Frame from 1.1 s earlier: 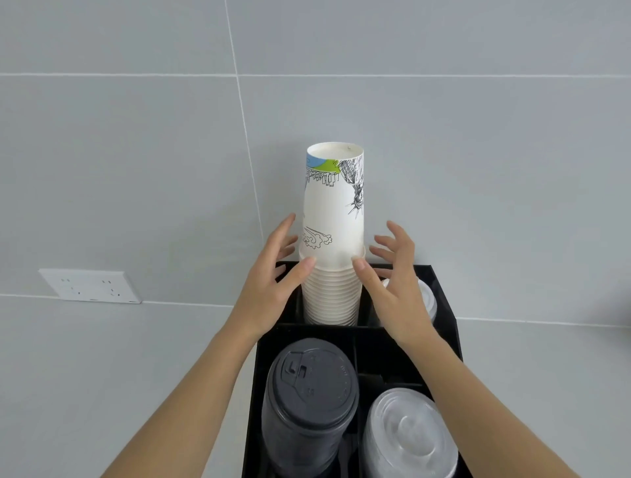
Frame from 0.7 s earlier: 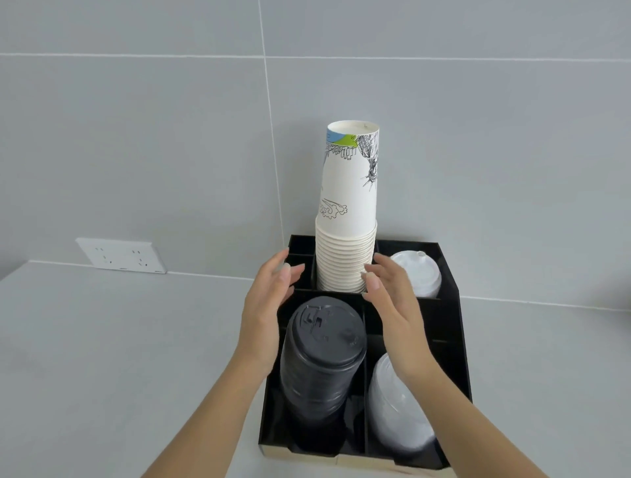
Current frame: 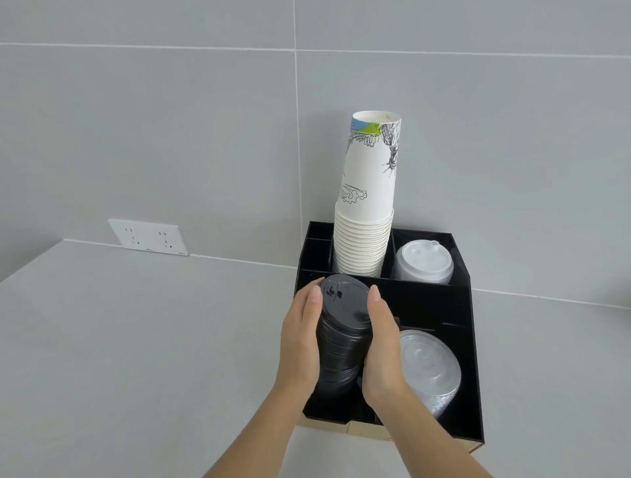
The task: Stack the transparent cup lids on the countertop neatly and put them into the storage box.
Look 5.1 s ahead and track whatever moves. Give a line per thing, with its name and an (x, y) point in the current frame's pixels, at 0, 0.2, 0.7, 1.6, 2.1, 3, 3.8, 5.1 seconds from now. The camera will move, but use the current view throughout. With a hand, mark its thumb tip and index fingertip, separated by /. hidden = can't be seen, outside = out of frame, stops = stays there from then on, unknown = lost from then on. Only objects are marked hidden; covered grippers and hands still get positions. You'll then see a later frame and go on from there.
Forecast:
stack of black cup lids: (343, 330) (340, 332) (332, 336) (329, 339) (330, 338) (338, 340) stops
left hand: (324, 285)/(335, 278) (332, 290)/(332, 283) (316, 303)/(322, 290) (308, 307)/(316, 296) (312, 301)/(311, 290) (479, 269)/(456, 230) (443, 363)/(415, 320) (436, 393)/(415, 342)
right hand: (364, 286)/(340, 288) (361, 292)/(342, 287) (347, 294)/(339, 290) (339, 299)/(333, 289) (339, 298)/(335, 290) (498, 279)/(476, 259) (443, 326)/(437, 302) (427, 364)/(420, 337)

